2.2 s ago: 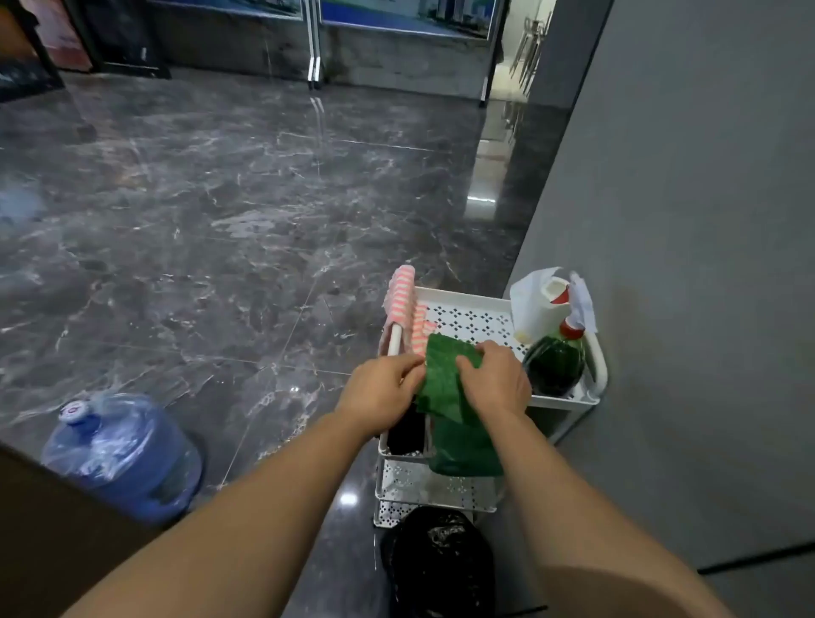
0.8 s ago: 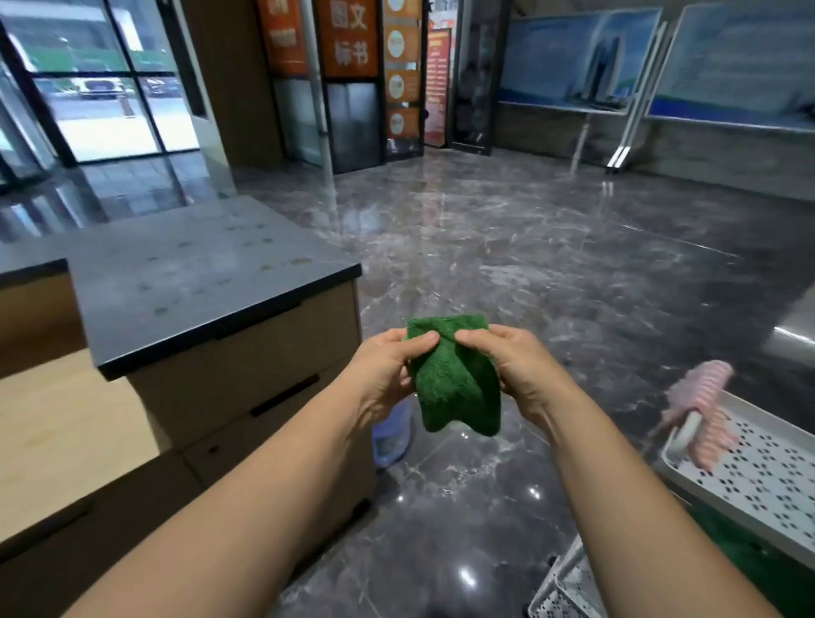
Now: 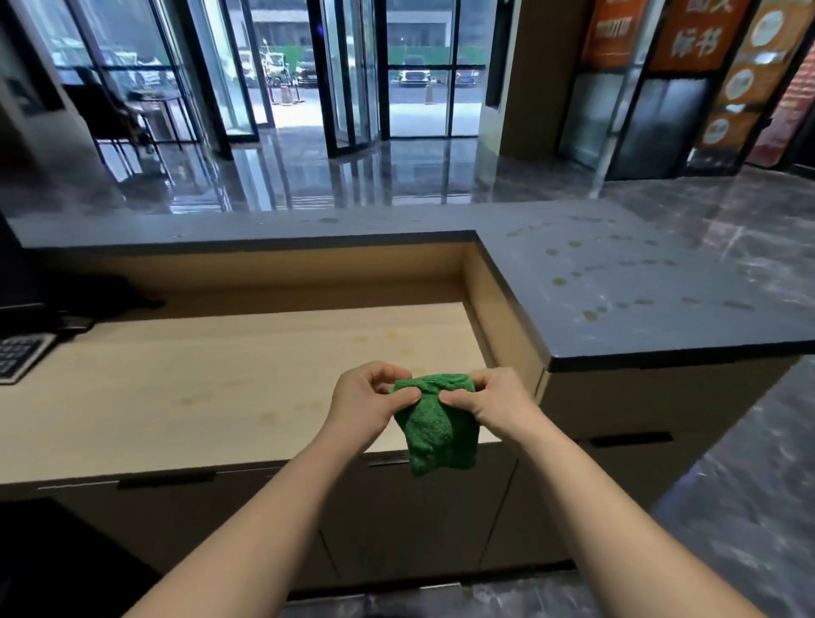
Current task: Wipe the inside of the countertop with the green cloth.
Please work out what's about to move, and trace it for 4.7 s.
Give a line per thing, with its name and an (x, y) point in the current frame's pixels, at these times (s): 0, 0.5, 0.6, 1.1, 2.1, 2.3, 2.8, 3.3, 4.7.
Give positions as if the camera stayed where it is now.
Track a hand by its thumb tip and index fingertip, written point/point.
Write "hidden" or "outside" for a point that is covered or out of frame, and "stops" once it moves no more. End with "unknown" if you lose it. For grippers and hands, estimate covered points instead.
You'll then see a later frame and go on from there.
small green cloth: (438, 423) (390, 387) (392, 381) (390, 372) (425, 376) (432, 382) (422, 388) (368, 367) (431, 314)
left hand: (417, 395)/(411, 384) (370, 363)/(366, 352) (373, 354)/(369, 344) (333, 359)/(336, 354) (331, 428)/(333, 365) (331, 430)/(333, 368) (330, 432)/(332, 372) (330, 417)/(333, 369) (350, 358)/(335, 337)
right hand: (439, 395)/(443, 397) (387, 362)/(394, 369) (390, 352)/(394, 358) (380, 366)/(391, 343) (412, 377)/(423, 359) (404, 381)/(420, 358) (412, 391)/(418, 364) (343, 367)/(356, 345) (413, 314)/(418, 297)

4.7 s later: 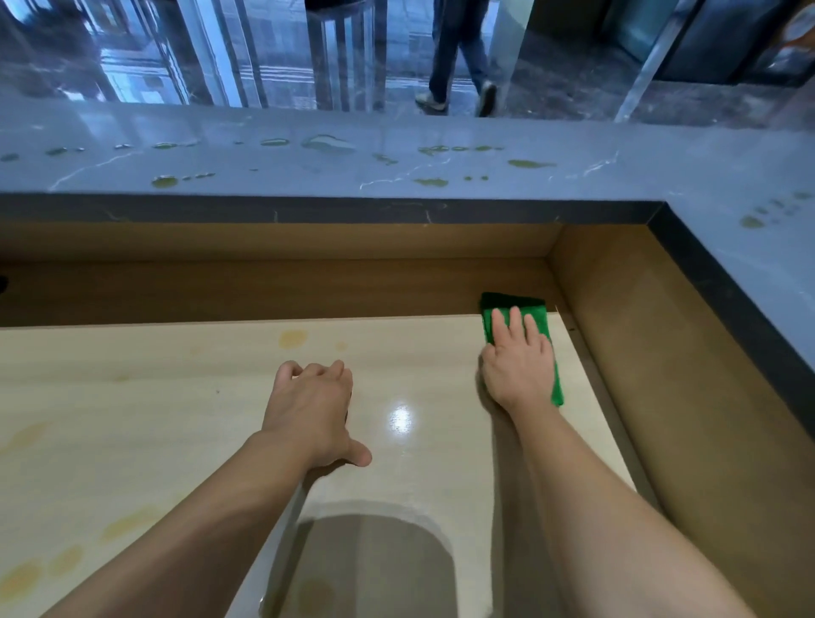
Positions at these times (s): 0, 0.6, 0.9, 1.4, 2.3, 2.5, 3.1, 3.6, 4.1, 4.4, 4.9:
small green cloth: (520, 344) (488, 308) (462, 314) (504, 328) (184, 349) (284, 338) (223, 408) (326, 433) (171, 497) (280, 503) (240, 578)
left hand: (379, 451)/(346, 397) (376, 447)/(350, 360) (375, 443)/(351, 355) (382, 441)/(353, 349) (92, 429)/(136, 412) (85, 439)/(131, 422) (72, 451)/(132, 419) (84, 477)/(116, 457) outside/(107, 484) outside/(110, 506) outside/(117, 565)
right hand: (487, 340)/(494, 305) (479, 312)/(476, 284) (437, 319)/(440, 284) (490, 333)/(489, 300) (162, 361)/(156, 317) (266, 346)/(267, 307) (185, 413)/(209, 361) (312, 443)/(327, 391) (124, 517)/(156, 446) (273, 526)/(284, 454) (187, 596)/(228, 513)

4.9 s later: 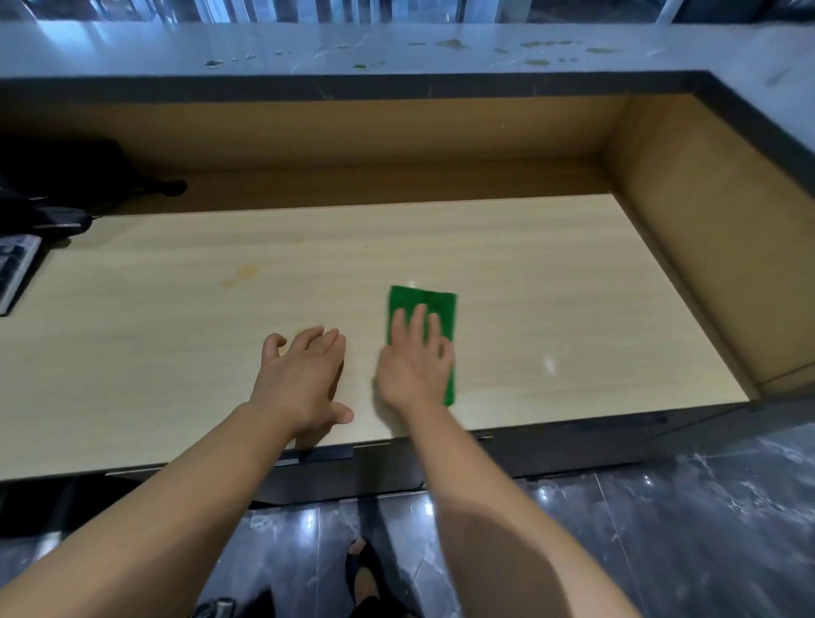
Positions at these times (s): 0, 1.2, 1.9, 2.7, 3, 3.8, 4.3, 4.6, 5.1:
small green cloth: (420, 338) (458, 349) (241, 359) (373, 274) (205, 282) (322, 223) (232, 219) (335, 195) (164, 236)
left hand: (356, 404)/(344, 327) (358, 403)/(342, 352) (135, 393)/(147, 334) (150, 344)/(150, 305) (164, 343)/(133, 275) (155, 351)/(157, 307) (163, 350)/(153, 325) (165, 345)/(154, 320) (166, 342)/(163, 294)
right hand: (390, 345)/(405, 301) (446, 367)/(442, 321) (198, 383)/(211, 326) (345, 272)/(365, 241) (178, 287)/(180, 251) (300, 221)/(313, 195) (229, 218)/(222, 195) (320, 198)/(330, 176) (150, 250)/(130, 221)

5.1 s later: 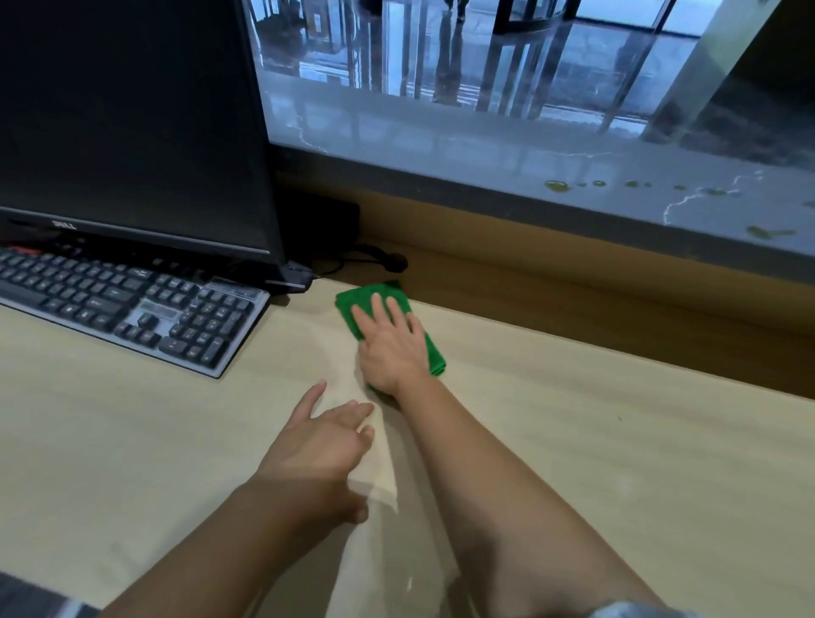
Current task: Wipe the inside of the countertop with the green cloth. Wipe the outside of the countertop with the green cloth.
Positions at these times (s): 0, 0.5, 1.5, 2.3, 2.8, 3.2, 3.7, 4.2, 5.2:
small green cloth: (386, 327) (550, 394) (615, 604) (433, 575) (756, 564) (726, 544) outside outside (459, 150)
left hand: (380, 492)/(379, 413) (362, 491)/(359, 401) (368, 552)/(391, 482) (389, 552)/(406, 481) (547, 547)/(558, 475) (641, 486)/(642, 412) (634, 383)/(608, 312) (554, 283)/(533, 218) (380, 176)/(399, 102)
right hand: (369, 342)/(356, 301) (531, 400)/(528, 356) (588, 610)/(594, 534) (391, 612)/(387, 528) (770, 606)/(759, 527) (689, 571)/(693, 510) outside outside (487, 158)/(457, 125)

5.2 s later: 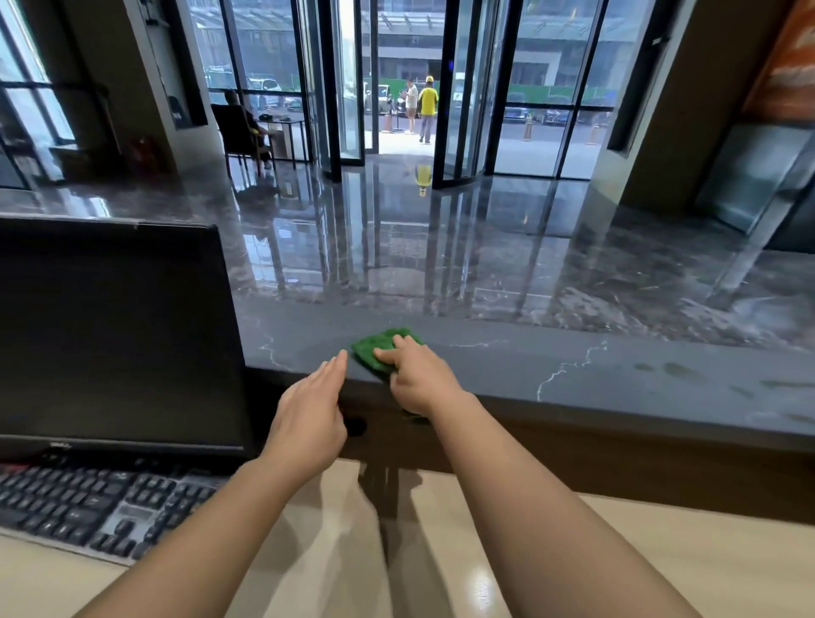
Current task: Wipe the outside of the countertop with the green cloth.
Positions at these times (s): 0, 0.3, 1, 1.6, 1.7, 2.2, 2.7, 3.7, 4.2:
small green cloth: (388, 359) (545, 363) (407, 332) (389, 330) (450, 334) (642, 367) (423, 397) (523, 399) (661, 415)
left hand: (330, 394)/(340, 341) (338, 399)/(355, 348) (311, 400)/(351, 347) (322, 395)/(352, 347) (329, 398)/(352, 351) (388, 413)/(401, 355) (303, 464)/(311, 421) (499, 426)/(489, 402) (661, 444)/(662, 427)
right hand: (408, 365)/(386, 340) (553, 367)/(531, 341) (392, 328)/(382, 310) (408, 329)/(385, 308) (461, 333)/(438, 312) (649, 376)/(623, 345) (412, 392)/(396, 353) (537, 443)/(496, 415) (694, 480)/(637, 436)

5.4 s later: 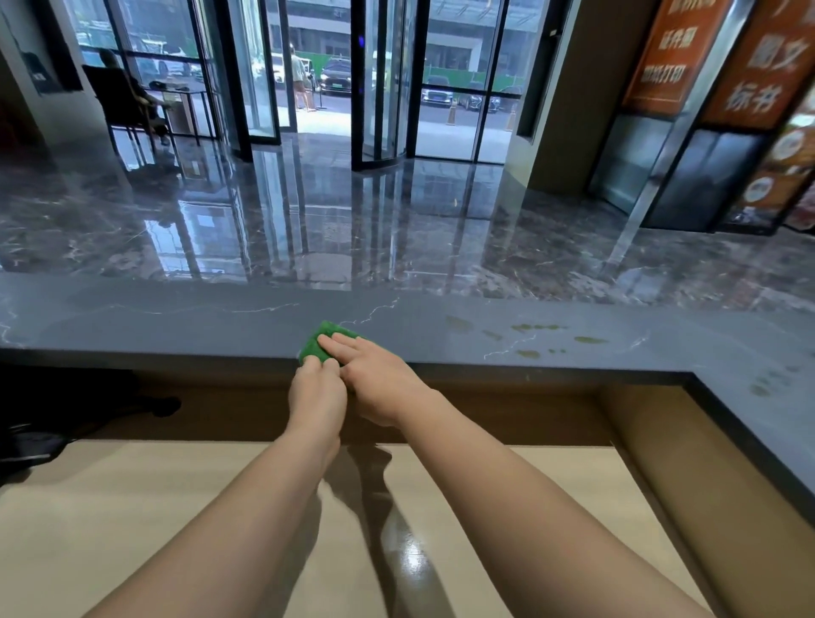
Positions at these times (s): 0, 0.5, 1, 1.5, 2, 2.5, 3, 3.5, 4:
small green cloth: (331, 349) (494, 354) (608, 362) (570, 362) (439, 340) (564, 335) (419, 319) (559, 321) (497, 341)
left hand: (336, 364)/(346, 358) (497, 366)/(478, 365) (621, 369)/(600, 366) (411, 356)/(400, 339) (390, 360)/(381, 353) (407, 356)/(396, 336) (391, 368)/(399, 326) (388, 366)/(396, 328) (447, 358)/(437, 315)
right hand: (346, 385)/(314, 358) (500, 387)/(475, 352) (621, 387)/(587, 366) (564, 358)/(563, 329) (429, 339)/(425, 316) (550, 328)/(558, 304) (402, 313)/(394, 289) (553, 317)/(538, 292) (482, 340)/(468, 312)

